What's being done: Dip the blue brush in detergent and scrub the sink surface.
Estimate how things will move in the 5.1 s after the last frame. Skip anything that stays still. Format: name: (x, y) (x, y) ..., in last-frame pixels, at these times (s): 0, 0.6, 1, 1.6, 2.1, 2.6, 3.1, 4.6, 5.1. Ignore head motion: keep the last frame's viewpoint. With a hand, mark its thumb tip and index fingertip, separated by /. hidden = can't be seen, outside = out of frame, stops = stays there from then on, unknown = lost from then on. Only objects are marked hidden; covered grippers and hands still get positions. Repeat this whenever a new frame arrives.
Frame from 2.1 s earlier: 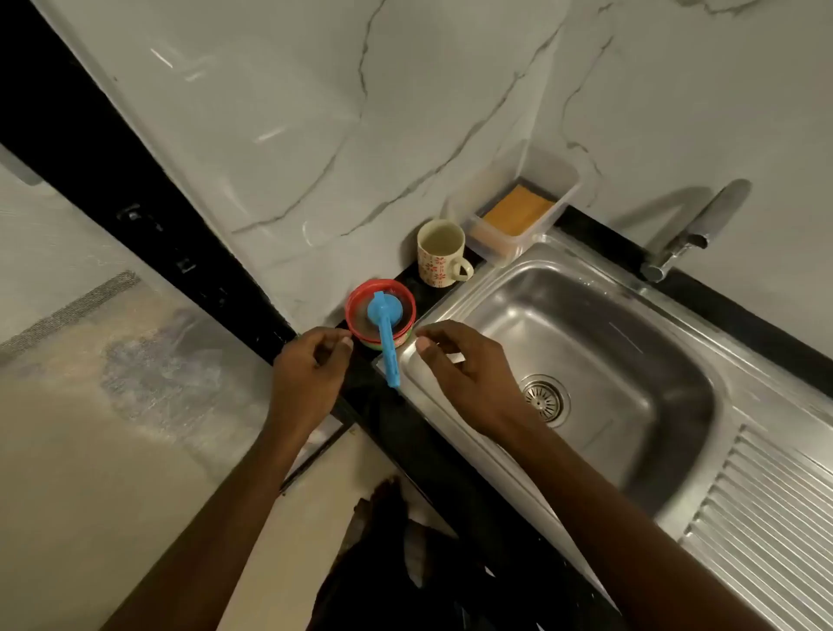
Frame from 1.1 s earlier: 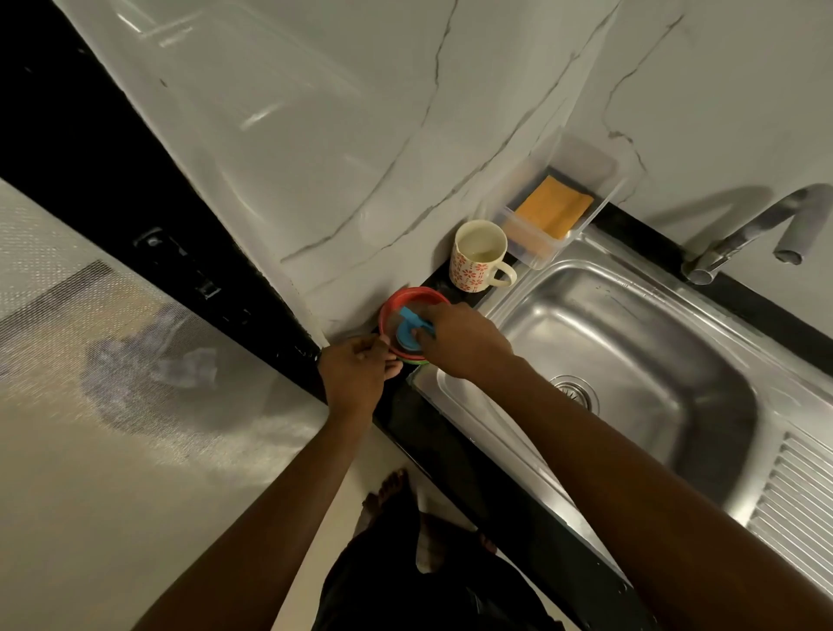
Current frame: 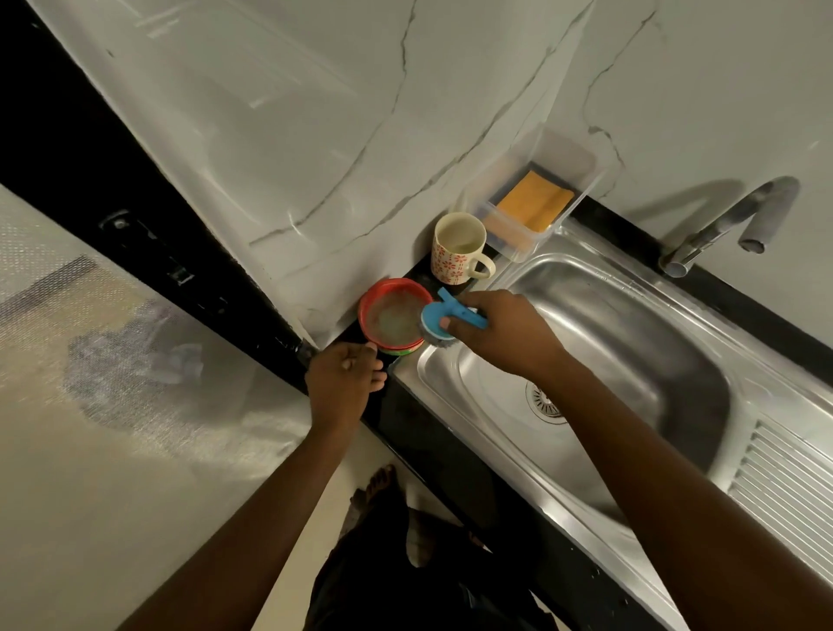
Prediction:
blue dish brush: (453, 312) (465, 373) (480, 374) (479, 393) (484, 413) (549, 463) (580, 488) (662, 554) (734, 562)
left hand: (370, 348)/(374, 354) (382, 360)/(386, 372) (392, 364)/(396, 375) (412, 368)/(416, 377) (400, 364)/(400, 381) (416, 376)/(417, 391) (459, 384)/(455, 399) (566, 452)/(560, 468) (575, 459)/(570, 475)
right hand: (445, 316)/(450, 308) (459, 383)/(460, 354) (470, 390)/(478, 369) (472, 409)/(478, 390) (480, 430)/(481, 405) (540, 486)/(543, 463) (563, 508)/(573, 490) (639, 560)/(654, 538) (707, 563)/(730, 541)

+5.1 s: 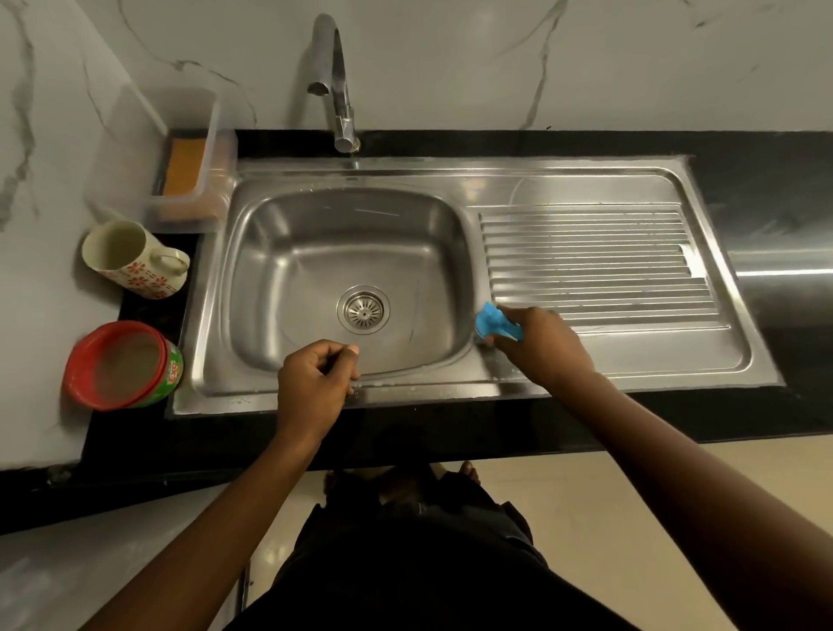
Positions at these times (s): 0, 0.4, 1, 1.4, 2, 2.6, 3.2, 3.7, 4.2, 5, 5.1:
blue dish brush: (496, 323) (496, 314) (457, 343) (551, 338) (539, 329) (520, 342) (539, 349) (538, 359) (618, 368) (602, 358) (619, 357)
left hand: (352, 348)/(357, 364) (355, 352)/(360, 367) (372, 355)/(377, 370) (390, 350)/(394, 366) (415, 345)/(418, 359) (431, 349)/(435, 363) (460, 349)/(463, 363) (489, 356)/(493, 374) (493, 347)/(495, 363) (535, 338)/(539, 350) (544, 337)/(547, 349)
right hand: (488, 337)/(497, 310) (505, 326)/(507, 303) (450, 357)/(457, 328) (540, 349)/(554, 328) (526, 339)/(538, 327) (510, 356)/(519, 332) (533, 366)/(541, 340) (536, 378)/(540, 359) (613, 386)/(622, 360) (597, 368)/(604, 344) (612, 371)/(619, 347)

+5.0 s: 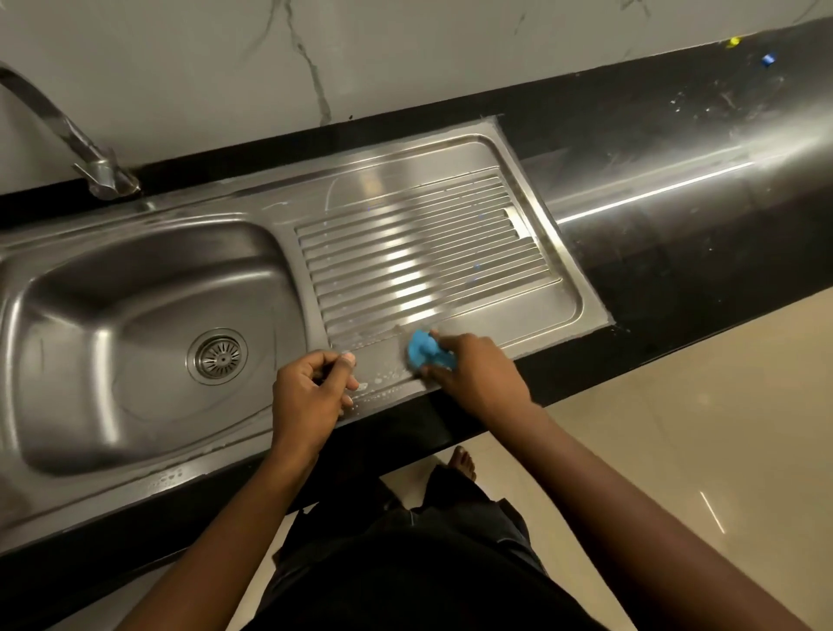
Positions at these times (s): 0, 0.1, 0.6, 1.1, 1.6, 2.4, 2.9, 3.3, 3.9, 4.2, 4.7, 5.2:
blue dish brush: (431, 350) (448, 344) (405, 331) (453, 311) (538, 280) (535, 314) (557, 307) (564, 270) (492, 339) (566, 313) (570, 291) (396, 337)
left hand: (347, 355)/(355, 366) (355, 351)/(362, 363) (354, 348)/(361, 363) (365, 342)/(372, 357) (375, 336)/(382, 348) (394, 326)/(402, 336) (403, 319)/(409, 333) (400, 318)/(407, 329) (396, 312)/(405, 322) (400, 319)/(408, 330) (381, 331)/(391, 340) (337, 350)/(345, 364)
right hand: (424, 364)/(434, 334) (440, 363)/(450, 332) (402, 344)/(409, 312) (440, 326)/(451, 309) (529, 293)/(541, 270) (531, 328)/(537, 299) (558, 321)/(560, 289) (570, 282)/(569, 251) (492, 355)/(496, 328) (560, 329)/(567, 303) (569, 306)/(572, 279) (393, 349)/(397, 310)

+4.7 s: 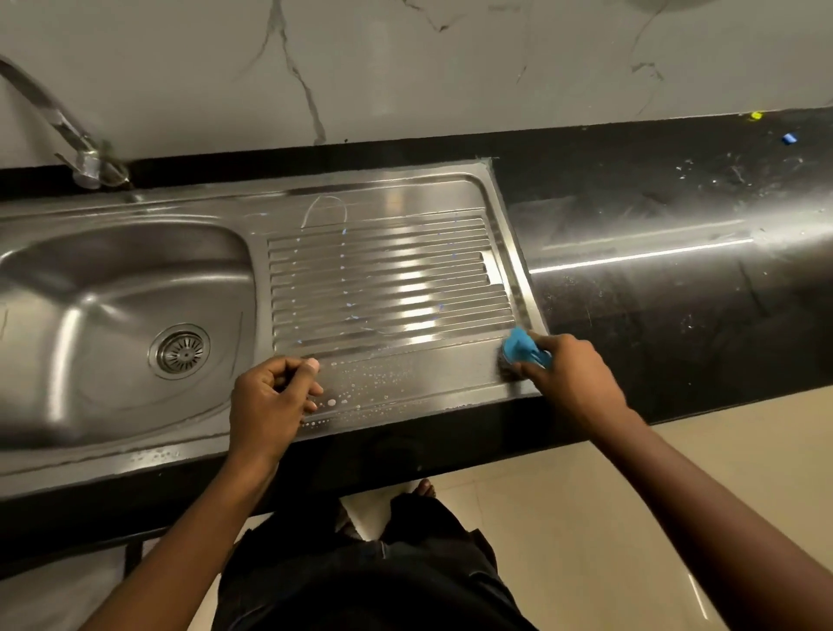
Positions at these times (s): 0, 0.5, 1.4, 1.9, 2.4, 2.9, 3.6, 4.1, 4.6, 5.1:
blue dish brush: (525, 349) (333, 368) (405, 328) (287, 343) (427, 320) (250, 321) outside outside outside (144, 288)
left hand: (311, 361)/(319, 372) (262, 374)/(268, 389) (229, 364)/(236, 378) (223, 362)/(228, 376) (235, 360)/(241, 378) (166, 352)/(174, 366) outside outside outside (75, 368)/(81, 388)
right hand: (519, 365)/(530, 336) (326, 380)/(341, 340) (391, 341)/(411, 319) (280, 356)/(296, 322) (416, 334)/(428, 324) (235, 330)/(252, 331) outside outside outside (145, 286)/(155, 296)

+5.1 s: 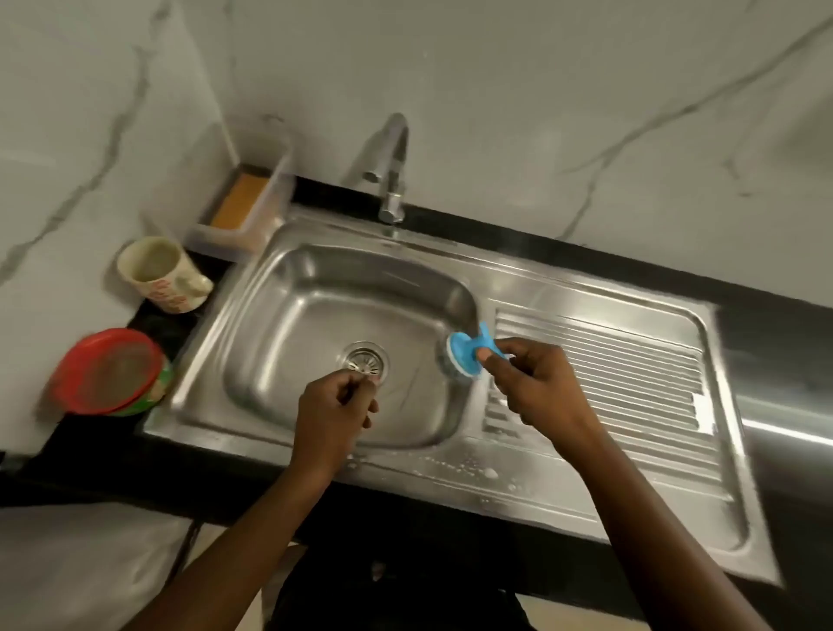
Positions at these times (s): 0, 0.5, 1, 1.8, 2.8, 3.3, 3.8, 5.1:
blue dish brush: (478, 347) (533, 399) (503, 396) (585, 431) (588, 436) (567, 420) (666, 431) (704, 440)
left hand: (372, 380)/(374, 401) (437, 393)/(437, 410) (443, 392)/(444, 410) (450, 400)/(450, 421) (487, 415)/(486, 433) (504, 420)/(502, 441) (522, 428)/(522, 446) (562, 438)/(562, 453)
right hand: (485, 348)/(478, 356) (515, 408)/(533, 387) (493, 407)/(505, 376) (577, 444)/(593, 415) (578, 447)/(594, 420) (559, 429)/(575, 404) (649, 438)/(666, 425) (687, 447)/(703, 433)

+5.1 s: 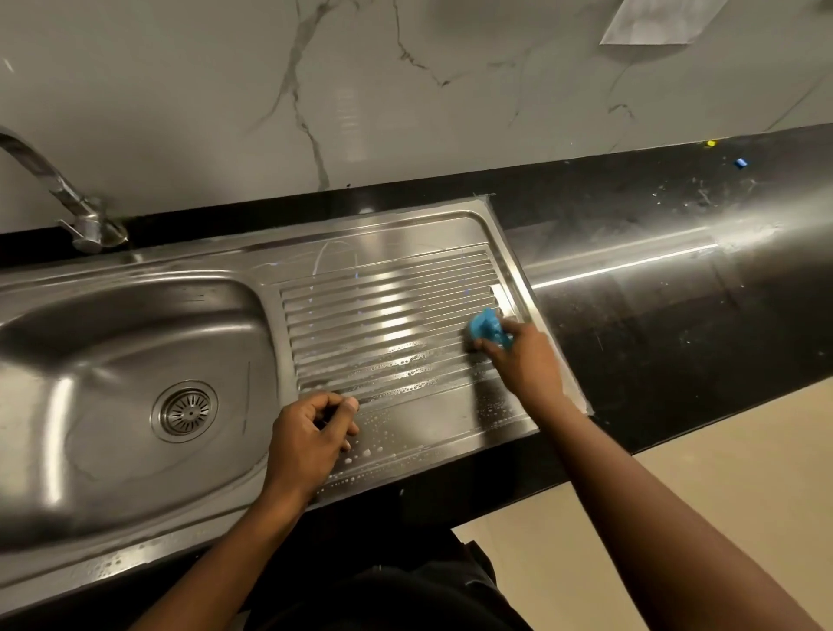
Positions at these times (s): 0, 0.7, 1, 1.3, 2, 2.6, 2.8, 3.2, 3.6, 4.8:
blue dish brush: (491, 328) (508, 324) (540, 338) (524, 308) (484, 296) (506, 304) (438, 327) (477, 325) (337, 346) (288, 350)
left hand: (353, 398)/(357, 412) (377, 391)/(383, 404) (384, 387)/(390, 400) (383, 386)/(390, 399) (369, 381)/(376, 388) (350, 379)/(356, 390) (351, 380)/(357, 392) (314, 383)/(322, 396) (288, 393)/(294, 408) (213, 414)/(220, 428)
right hand: (477, 341)/(491, 321) (497, 335)/(510, 314) (530, 354)/(540, 326) (513, 321)/(524, 302) (474, 310)/(483, 294) (499, 316)/(512, 297) (427, 343)/(436, 322) (470, 339)/(479, 313) (328, 364)/(338, 332) (281, 368)/(288, 330)

